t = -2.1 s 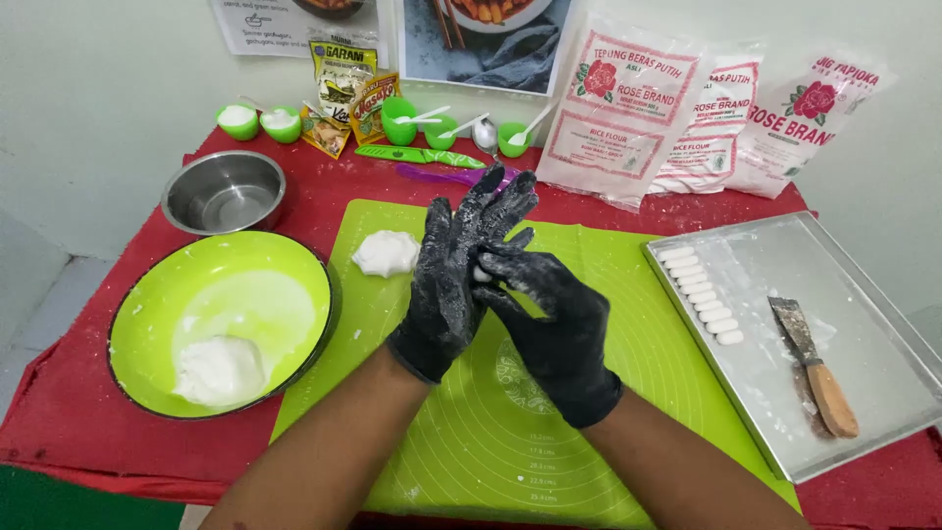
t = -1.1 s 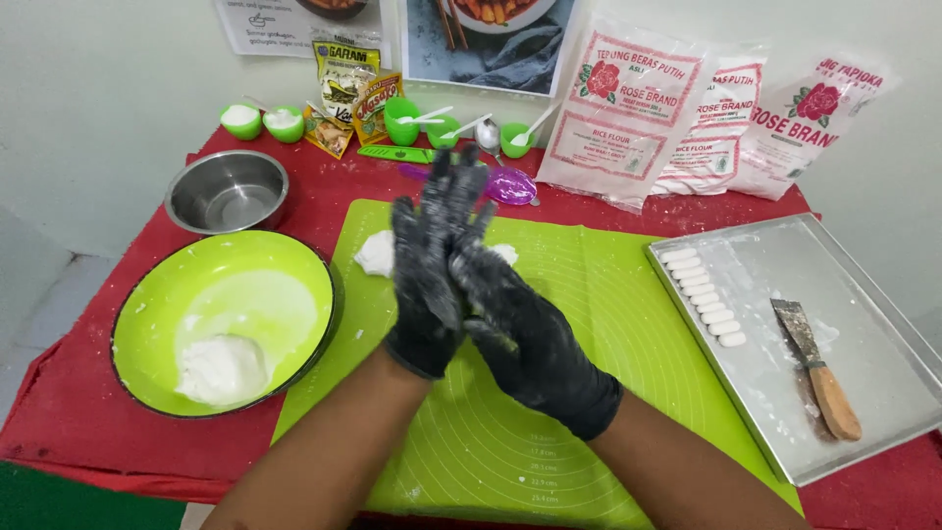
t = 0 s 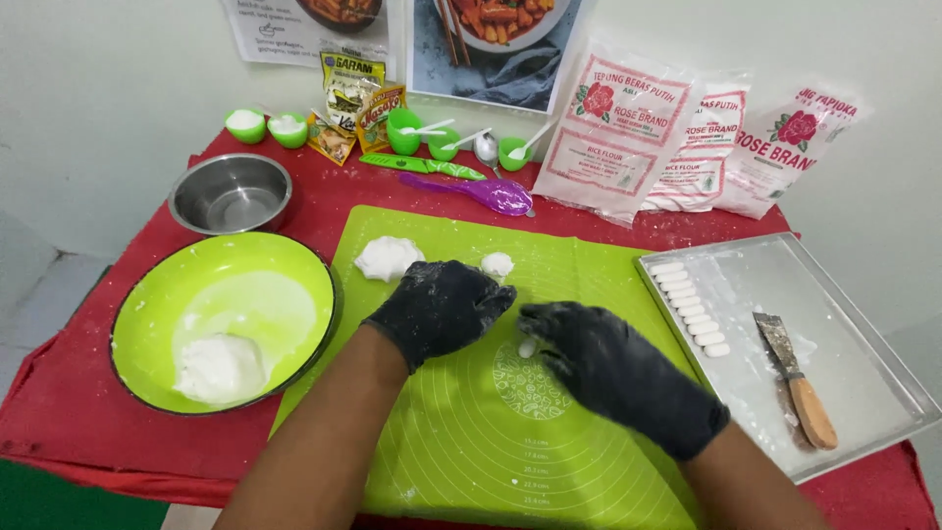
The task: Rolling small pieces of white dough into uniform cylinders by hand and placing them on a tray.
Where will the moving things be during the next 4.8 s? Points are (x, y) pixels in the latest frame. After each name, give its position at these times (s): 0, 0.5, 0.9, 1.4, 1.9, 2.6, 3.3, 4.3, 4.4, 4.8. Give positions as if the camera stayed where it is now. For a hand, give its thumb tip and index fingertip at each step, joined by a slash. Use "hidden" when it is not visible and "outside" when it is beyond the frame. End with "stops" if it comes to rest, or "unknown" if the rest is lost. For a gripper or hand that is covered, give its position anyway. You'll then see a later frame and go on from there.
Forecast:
small white dough piece: (527, 347) (553, 370) hidden hidden hidden hidden hidden (520, 343) (521, 341) (552, 376)
left hand: (514, 293)/(495, 309) (504, 301)/(495, 304) stops
right hand: (538, 356)/(527, 324) (563, 432)/(555, 377) (528, 433)/(521, 353) (539, 434)/(519, 359) (542, 453)/(530, 373) (549, 436)/(528, 371) (515, 398)/(510, 314) (516, 395)/(511, 310) (513, 385)/(511, 298) (580, 453)/(558, 374)

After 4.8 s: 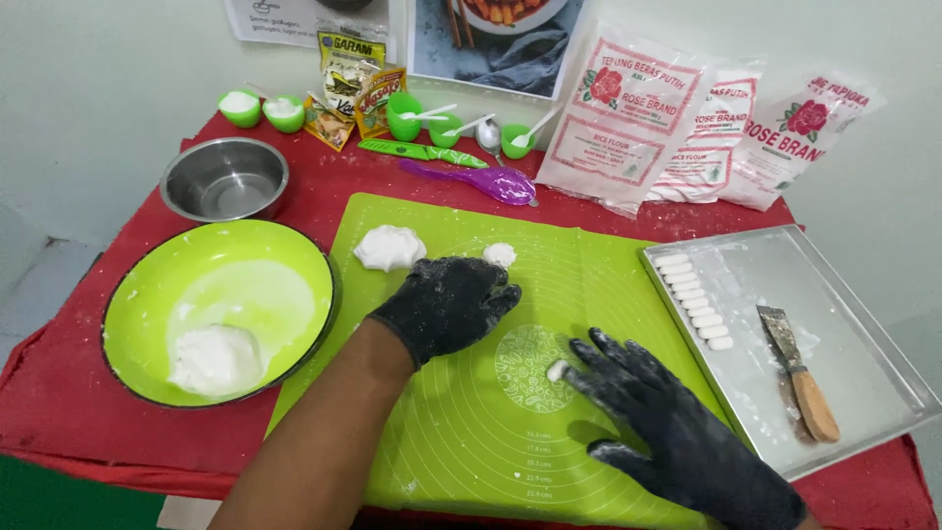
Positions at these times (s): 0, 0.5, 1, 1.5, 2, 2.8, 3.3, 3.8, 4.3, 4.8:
small white dough piece: (558, 371) hidden hidden hidden hidden (536, 349) (548, 350) (551, 355) (553, 360) (555, 365)
right hand: (586, 449)/(564, 369) (523, 406)/(519, 318) (555, 451)/(546, 353) (539, 432)/(534, 341) (546, 425)/(532, 338) (533, 399)/(522, 319) (558, 446)/(537, 354) (548, 431)/(537, 342) (547, 424)/(533, 338) (576, 446)/(569, 358)

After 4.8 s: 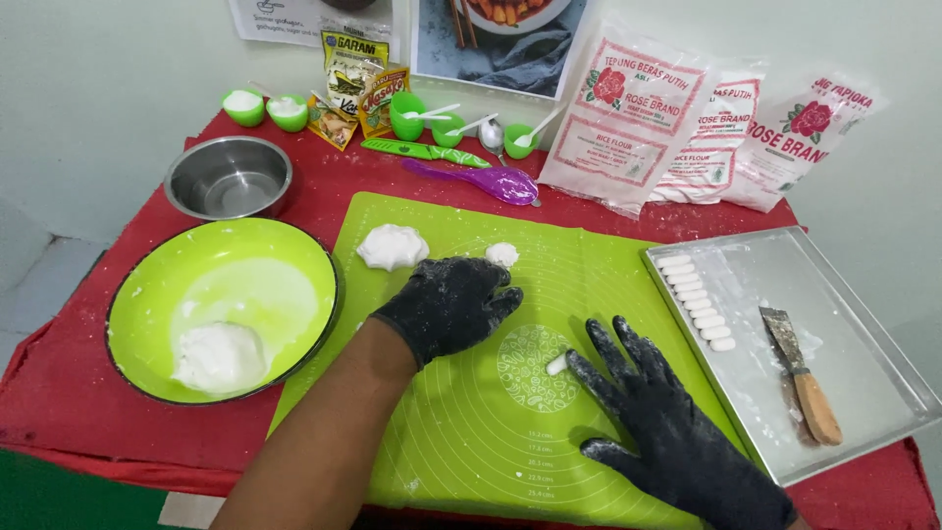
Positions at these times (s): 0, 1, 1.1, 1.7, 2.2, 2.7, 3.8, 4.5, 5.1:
small white dough piece: (558, 364) (543, 349) (541, 350) hidden hidden (566, 369) (580, 388) (589, 370) (766, 360)
right hand: (579, 445)/(572, 358) (546, 401)/(540, 315) (550, 407)/(539, 323) (552, 458)/(541, 372) (539, 421)/(520, 341) (592, 487)/(575, 396) (627, 437)/(619, 409) (586, 385)/(580, 356) (764, 371)/(776, 337)

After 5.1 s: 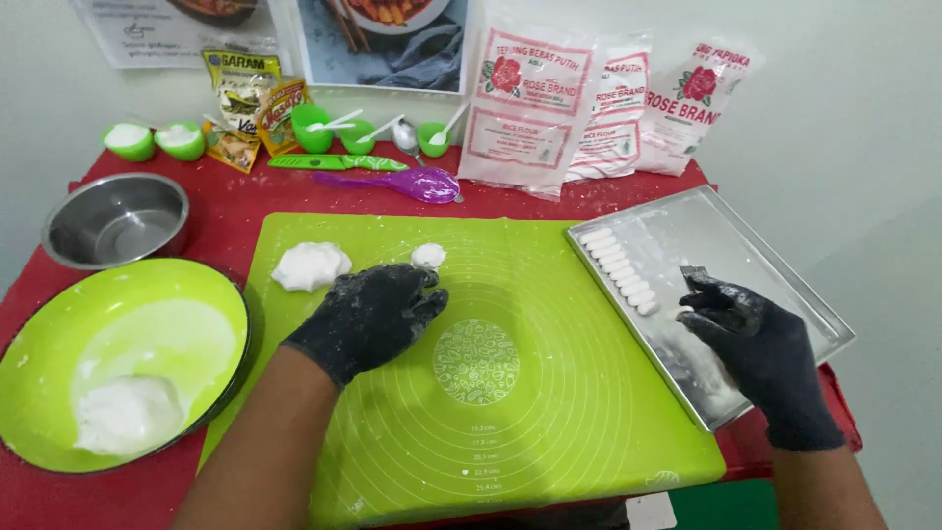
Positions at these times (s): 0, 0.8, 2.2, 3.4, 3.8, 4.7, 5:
small white dough piece: (684, 311) (668, 309) (656, 311) stops
left hand: (437, 301)/(434, 286) (438, 300)/(433, 282) (438, 303)/(434, 283) (426, 238)/(407, 196) (431, 231)/(411, 202) (423, 228)/(404, 192) (426, 230)/(406, 195)
right hand: (683, 321)/(691, 287) (673, 316)/(676, 286) (651, 319)/(673, 294) (420, 262)/(425, 237) (418, 262)/(425, 231) (429, 257)/(432, 239) (427, 263)/(424, 238)

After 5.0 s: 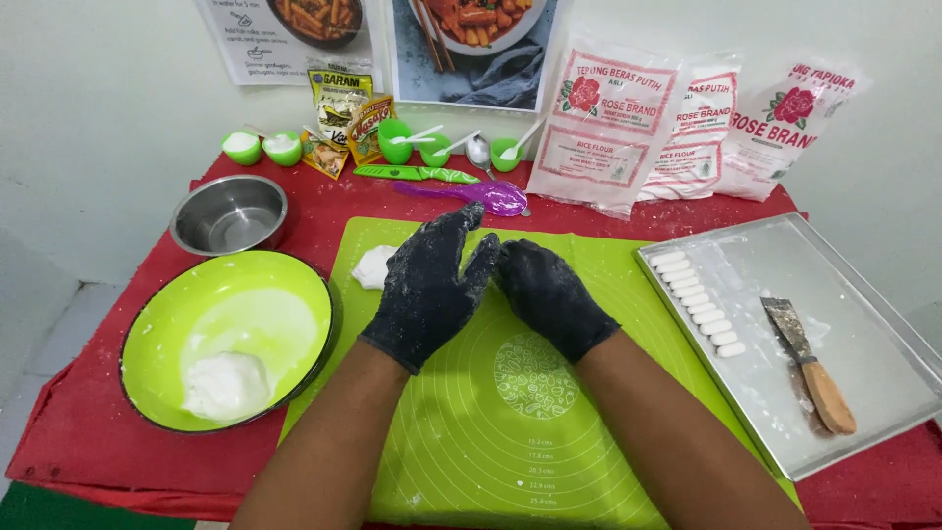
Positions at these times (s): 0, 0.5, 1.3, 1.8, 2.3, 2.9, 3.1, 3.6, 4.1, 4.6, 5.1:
left hand: (499, 242)/(482, 208) (495, 239)/(483, 209) (502, 242)/(482, 208) (502, 242)/(482, 210) (500, 237)/(484, 210) (498, 262)/(504, 243) (499, 254)/(501, 237) (462, 208)/(455, 192) (463, 239)/(461, 214) (477, 282)/(488, 240) (470, 280)/(484, 233)
right hand: (490, 275)/(489, 251) (495, 260)/(505, 265) (492, 265)/(494, 256) (496, 261)/(500, 243) (497, 274)/(502, 250) (503, 264)/(502, 250) (499, 262)/(500, 240) (468, 266)/(468, 255) (454, 277)/(461, 278) (471, 287)/(473, 260) (451, 309)/(453, 296)

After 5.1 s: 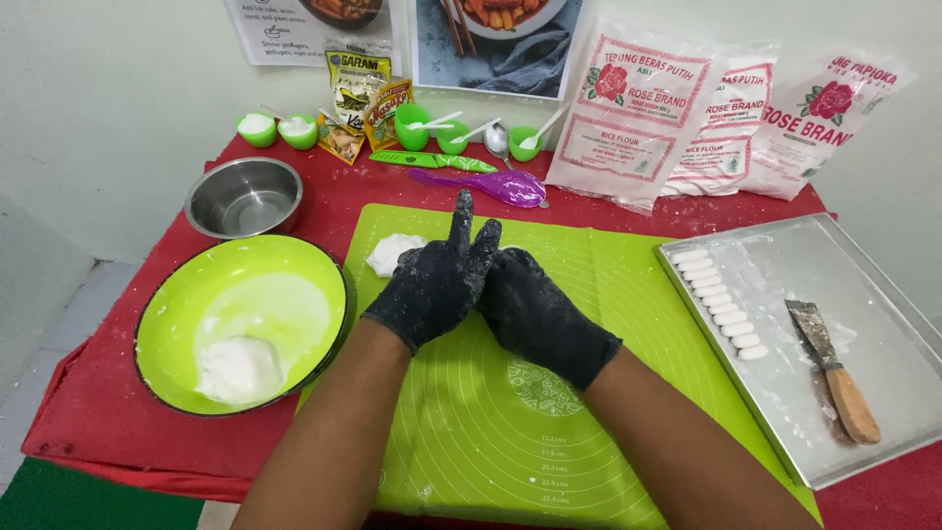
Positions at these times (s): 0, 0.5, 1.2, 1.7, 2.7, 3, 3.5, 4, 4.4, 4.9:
right hand: (465, 301)/(468, 288) (476, 289)/(478, 284) (449, 339)/(461, 326) (473, 303)/(468, 288) (473, 315)/(472, 299) (450, 337)/(456, 316) (442, 375)/(443, 359) (487, 310)/(480, 295) (478, 319)/(482, 297) (481, 302)/(485, 297)

